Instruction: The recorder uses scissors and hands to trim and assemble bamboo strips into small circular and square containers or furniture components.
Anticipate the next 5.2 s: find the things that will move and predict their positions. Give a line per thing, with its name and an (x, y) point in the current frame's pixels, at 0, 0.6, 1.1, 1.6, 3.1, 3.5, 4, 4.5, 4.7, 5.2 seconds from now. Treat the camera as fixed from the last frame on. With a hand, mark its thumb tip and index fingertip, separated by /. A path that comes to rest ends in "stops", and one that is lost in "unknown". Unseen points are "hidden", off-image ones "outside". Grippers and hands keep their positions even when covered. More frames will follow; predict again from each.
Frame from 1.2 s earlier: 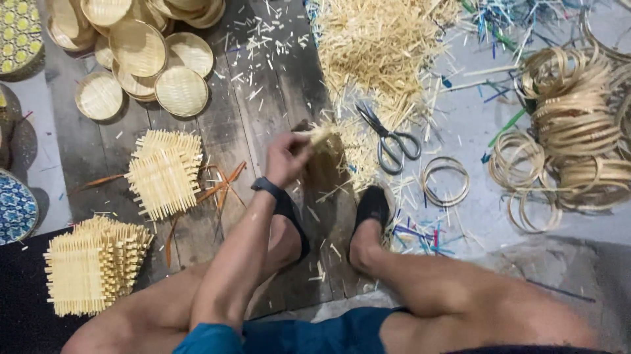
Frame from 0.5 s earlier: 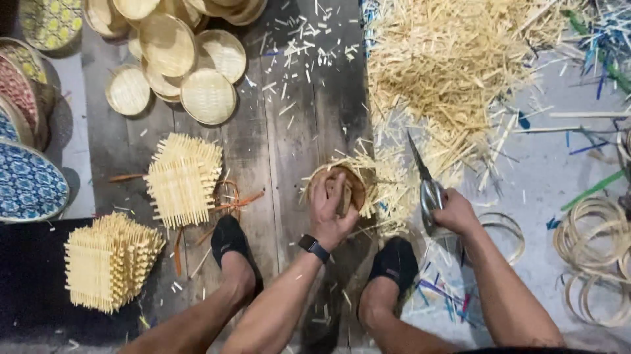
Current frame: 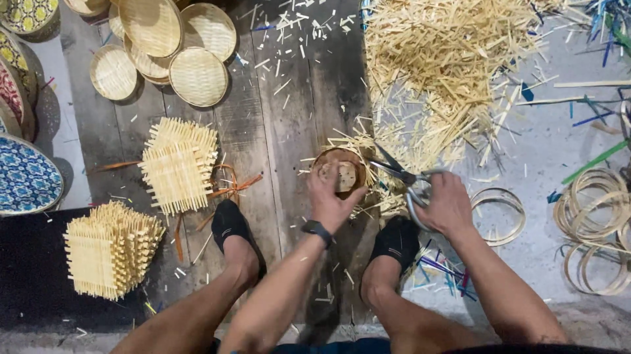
large dark metal scissors: (408, 181) (395, 178) (396, 179) (408, 181) (398, 175) (400, 176) (406, 180) (447, 166) stops
small round woven bamboo tray: (339, 174) (352, 183) (348, 184) (349, 183) (348, 180) (350, 183) (347, 183) (355, 188) (355, 190) (345, 202)
left hand: (357, 194)/(343, 160) (363, 200)/(342, 163) (356, 200)/(350, 162) (347, 201)/(347, 166) (354, 202)/(345, 163) (342, 205)/(359, 170) (334, 200)/(359, 180) (346, 173)/(346, 166) (352, 175)/(353, 167) (321, 198)/(331, 199)
right hand: (408, 198)/(430, 179) (403, 188)/(425, 174) (410, 189)/(423, 177) (411, 192)/(431, 185) (412, 186)/(424, 176) (411, 189)/(427, 176) (416, 190)/(429, 183) (379, 195)/(384, 179) (371, 193)/(373, 189) (371, 205)/(370, 209)

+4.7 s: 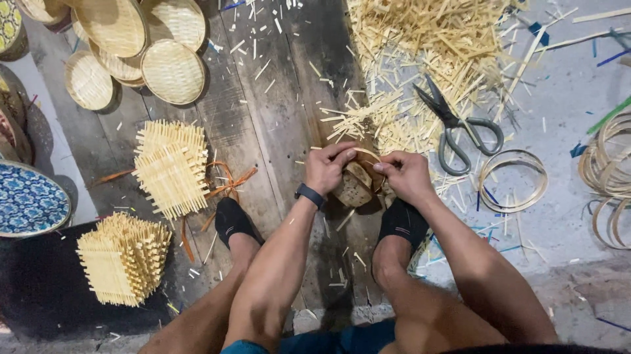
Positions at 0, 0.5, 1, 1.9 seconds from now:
small round woven bamboo tray: (359, 165) (351, 178) (347, 176) (358, 194)
left hand: (353, 149)/(354, 141) (325, 176)/(336, 176) (328, 190)/(334, 183) (351, 187)/(353, 171)
right hand: (376, 166)/(378, 162) (379, 178)/(378, 182) (368, 191)/(370, 193) (347, 220)/(364, 190)

